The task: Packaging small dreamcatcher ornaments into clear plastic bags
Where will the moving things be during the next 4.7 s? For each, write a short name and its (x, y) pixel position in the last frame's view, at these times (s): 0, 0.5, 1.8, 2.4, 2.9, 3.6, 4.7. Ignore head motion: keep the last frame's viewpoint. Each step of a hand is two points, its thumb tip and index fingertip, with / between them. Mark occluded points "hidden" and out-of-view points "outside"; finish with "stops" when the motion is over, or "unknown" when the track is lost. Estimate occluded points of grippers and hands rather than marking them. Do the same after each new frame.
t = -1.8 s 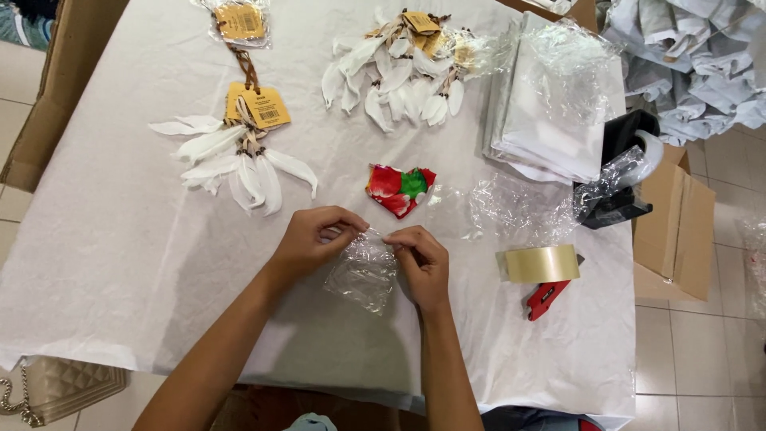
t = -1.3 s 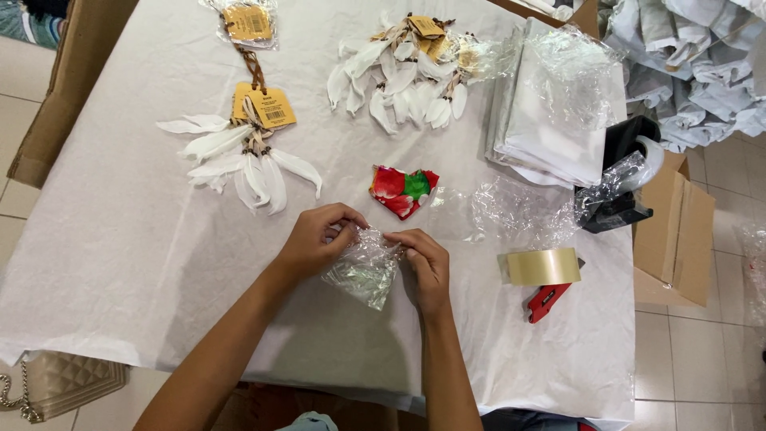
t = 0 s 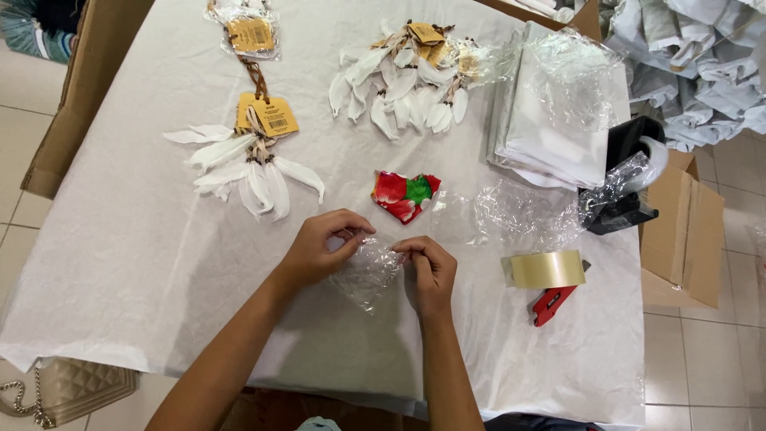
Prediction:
small clear plastic bag: (366, 273) (362, 266) (395, 235) stops
white feather dreamcatcher with yellow tag: (254, 156) (254, 156) (246, 176) (345, 229) (352, 238) hidden (364, 293)
left hand: (366, 237)/(373, 230) (370, 246)/(376, 231) (236, 161)/(242, 151) (327, 215)/(328, 210) (333, 225)/(331, 225) (369, 252)/(380, 233) (367, 277)/(374, 261)
right hand: (413, 252)/(393, 251) (407, 250)/(388, 246) (438, 237)/(435, 221) (385, 248)/(383, 238) (385, 247)/(382, 240) (369, 245)/(370, 246) (384, 276)/(387, 249)

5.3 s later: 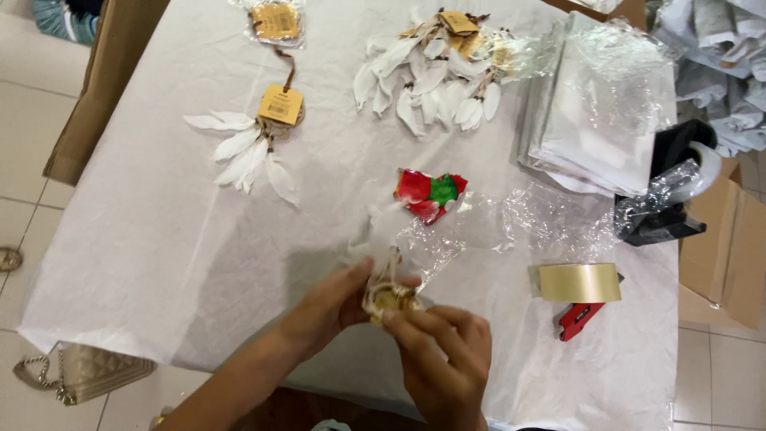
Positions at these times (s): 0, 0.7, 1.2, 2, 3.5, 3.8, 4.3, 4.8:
small clear plastic bag: (429, 248) (429, 248) (429, 248) (429, 248) (429, 248) (429, 248) (431, 250) (430, 295)
white feather dreamcatcher with yellow tag: (388, 287) (379, 306) (385, 314) (404, 310) (433, 305) (441, 310) (495, 321) (465, 296)
left hand: (371, 261)/(411, 275) (354, 254)/(413, 284) (390, 349)/(397, 343) (374, 295)/(387, 271) (398, 298)/(399, 290) (401, 298)/(406, 282) (409, 277)/(425, 244) (399, 314)/(428, 287)
right hand: (398, 322)/(388, 315) (381, 329)/(391, 300) (392, 311)/(403, 277) (412, 312)/(421, 291) (440, 303)/(456, 285) (449, 309)/(461, 292) (507, 319)/(520, 306) (451, 295)/(450, 285)

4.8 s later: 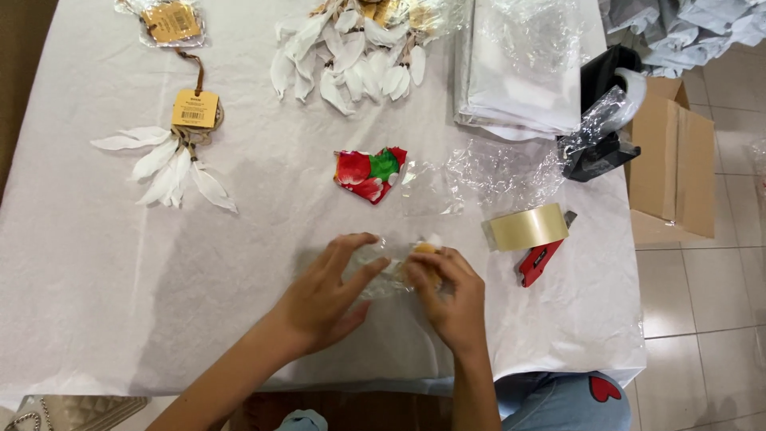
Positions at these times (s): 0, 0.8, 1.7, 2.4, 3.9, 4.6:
small clear plastic bag: (382, 273) (385, 268) (380, 278) (374, 262) (350, 255) (347, 246)
white feather dreamcatcher with yellow tag: (424, 266) (395, 286) (401, 281) (399, 284) (391, 284) (404, 282)
left hand: (364, 297)/(384, 265) (387, 301)/(391, 261) (371, 281)/(377, 285) (377, 282)/(363, 264) (345, 278)/(368, 254) (357, 278)/(374, 238)
right hand: (409, 268)/(409, 259) (409, 270)/(390, 280) (410, 268)/(401, 284) (386, 280)/(384, 282) (384, 278)/(380, 285) (410, 284)/(431, 259)

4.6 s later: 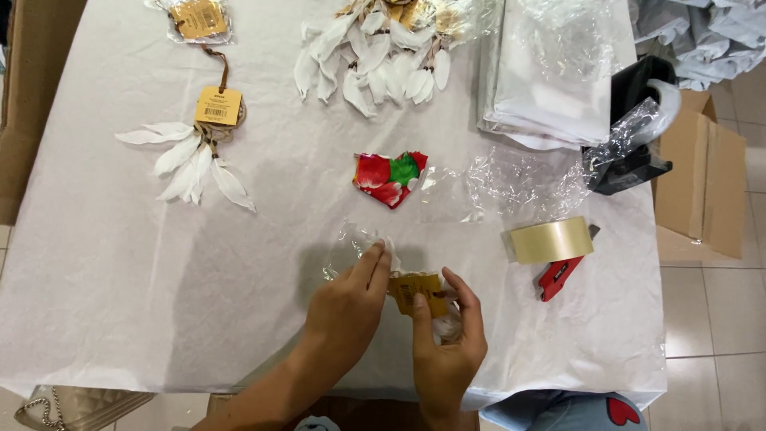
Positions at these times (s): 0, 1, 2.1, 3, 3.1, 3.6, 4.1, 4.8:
small clear plastic bag: (359, 254) (374, 251) (385, 251) (401, 263) (401, 265) (394, 287) (399, 287) (405, 304)
white feather dreamcatcher with yellow tag: (416, 295) (404, 276) (393, 257) (395, 271) (396, 274) (394, 295) (398, 296) (402, 312)
left hand: (368, 286)/(387, 247) (408, 291)/(429, 272) (385, 274)/(384, 259) (367, 273)/(371, 250) (374, 274)/(376, 261) (383, 294)/(387, 273) (386, 288)/(395, 275) (389, 292)/(408, 282)
right hand: (423, 297)/(446, 272) (404, 293)/(438, 258) (413, 283)/(420, 277) (418, 281)/(417, 271) (420, 280)/(423, 269) (432, 274)/(420, 270) (425, 265)/(421, 261) (425, 277)/(417, 275)

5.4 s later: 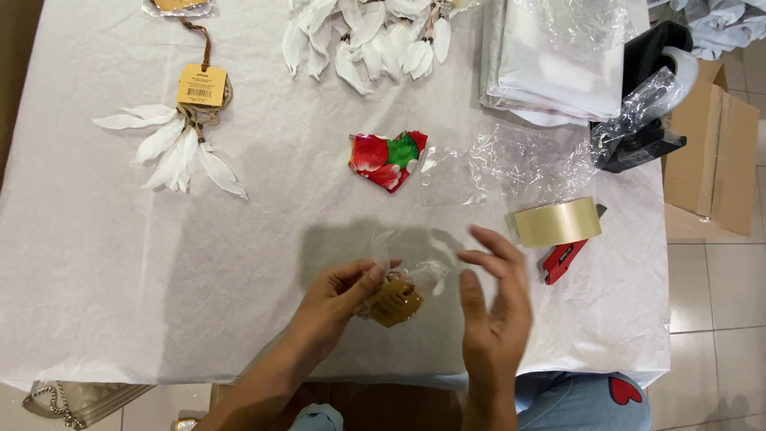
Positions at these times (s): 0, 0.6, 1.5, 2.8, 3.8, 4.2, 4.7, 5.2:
small clear plastic bag: (399, 287) (396, 287) (394, 283) (399, 281) (392, 282) (396, 285) (390, 274) (394, 271)
white feather dreamcatcher with yellow tag: (393, 299) (392, 302) (388, 300) (396, 290) (391, 294) (394, 295) (389, 287) (392, 280)
left hand: (382, 269)/(401, 270) (385, 275)/(406, 263) (382, 270)/(407, 263) (377, 255)/(404, 254) (384, 258)/(411, 253) (381, 254)/(411, 253) (375, 250)/(400, 246) (399, 282)/(399, 246)
right hand: (462, 271)/(458, 255) (413, 283)/(397, 277) (409, 284)/(399, 281) (424, 254)/(421, 256) (388, 278)/(383, 269) (385, 288)/(375, 270) (411, 272)/(403, 257) (437, 273)/(440, 252)

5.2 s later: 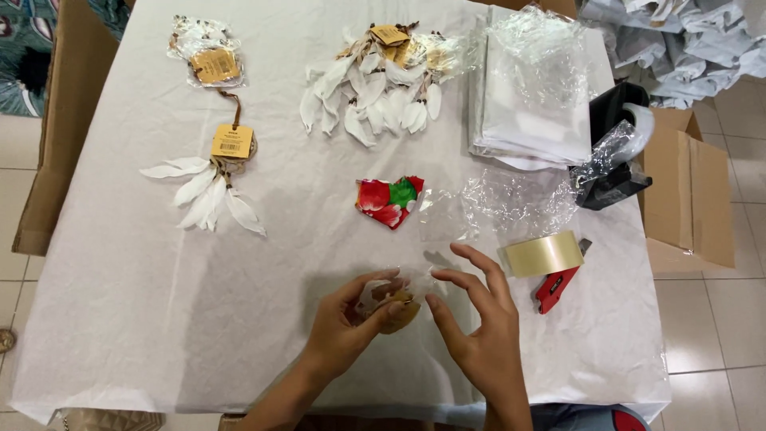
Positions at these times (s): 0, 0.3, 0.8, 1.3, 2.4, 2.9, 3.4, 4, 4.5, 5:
small clear plastic bag: (394, 297) (391, 302) (386, 306) (394, 316) (384, 299) (395, 306) (397, 316) (390, 317) stops
white feather dreamcatcher with yellow tag: (393, 305) (386, 307) (386, 310) (387, 322) (384, 309) (391, 316) (395, 328) (389, 326) (391, 330) (391, 333)
left hand: (399, 307)/(398, 275) (404, 310)/(404, 279) (401, 309)/(404, 286) (408, 328)/(414, 293) (389, 295)/(394, 279) (397, 304)/(400, 284) (401, 315)/(406, 296) (402, 318)/(406, 293) (403, 312)/(408, 303) (401, 309)/(405, 310)
right hand: (431, 296)/(433, 277) (440, 302)/(425, 282) (446, 305)/(428, 288) (436, 317)/(419, 299) (570, 285)/(716, 273) (446, 287)/(447, 263) (452, 277)/(450, 283) (416, 307)/(406, 300) (412, 306)/(392, 296) (421, 299)/(401, 286)

